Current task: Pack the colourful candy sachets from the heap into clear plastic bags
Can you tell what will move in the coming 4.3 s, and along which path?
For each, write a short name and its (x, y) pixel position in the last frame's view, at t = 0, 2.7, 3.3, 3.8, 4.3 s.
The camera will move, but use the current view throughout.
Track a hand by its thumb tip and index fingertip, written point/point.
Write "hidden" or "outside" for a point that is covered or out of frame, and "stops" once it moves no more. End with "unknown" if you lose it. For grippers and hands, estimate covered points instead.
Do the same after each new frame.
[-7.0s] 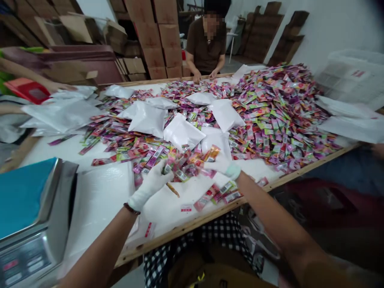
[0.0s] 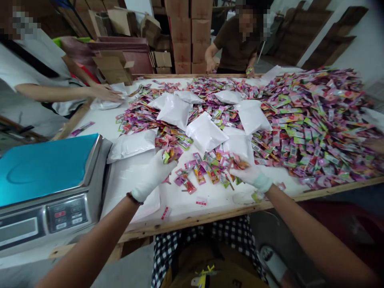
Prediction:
white plastic bag: (132, 188) (176, 173) (178, 159) (182, 160) (187, 157)
bunch of colourful candy sachets: (239, 162) (210, 193) (208, 188) (205, 191) (205, 195)
left hand: (179, 162)/(176, 158) (200, 181)/(204, 182) (202, 175)/(200, 179) (197, 180)/(196, 176) (201, 180)/(204, 178)
right hand: (227, 171)/(230, 168) (215, 202)/(213, 178) (205, 190)/(205, 184) (204, 186)/(207, 179) (205, 185)/(205, 177)

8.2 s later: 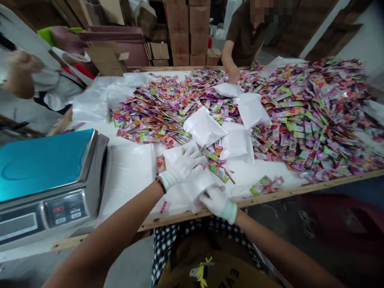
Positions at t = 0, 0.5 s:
left hand: (202, 167)/(206, 160) (202, 176)/(207, 169)

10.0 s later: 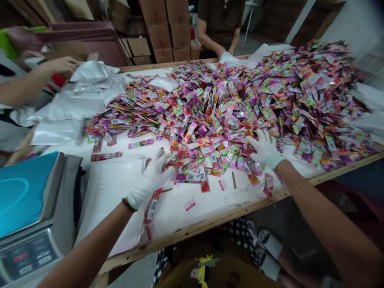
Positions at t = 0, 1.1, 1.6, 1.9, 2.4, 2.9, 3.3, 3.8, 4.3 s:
handful of red and pink candy sachets: hidden hidden hidden hidden hidden hidden hidden (158, 196) (173, 174)
handful of colourful candy sachets: hidden hidden hidden hidden hidden hidden hidden (190, 189) (216, 165)
right hand: (249, 152)/(246, 139) (229, 168)/(227, 165) (201, 158)/(200, 150) (211, 160)/(209, 157) (199, 149)/(197, 145) (200, 151)/(198, 148) (192, 164)/(192, 157) (196, 189)/(191, 183) (216, 172)/(210, 159)

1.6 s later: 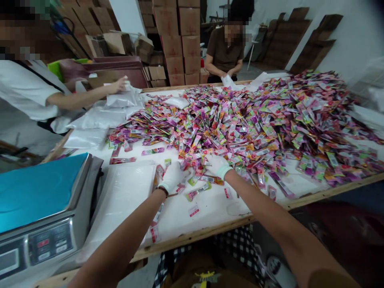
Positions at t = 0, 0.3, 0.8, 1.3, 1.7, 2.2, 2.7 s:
handful of red and pink candy sachets: hidden hidden hidden hidden hidden (166, 199) (181, 178)
handful of colourful candy sachets: hidden hidden hidden hidden hidden (196, 194) (220, 172)
left hand: (188, 170)/(181, 168) (177, 171)/(176, 170) (176, 161)/(175, 164) (176, 159)/(174, 158) (185, 169)/(182, 166) (164, 204)/(164, 200) (184, 184)/(183, 176)
right hand: (206, 166)/(206, 159) (215, 169)/(214, 166) (205, 158)/(203, 154) (206, 159)/(204, 157) (198, 171)/(199, 165) (201, 195)/(196, 189) (220, 179)/(215, 167)

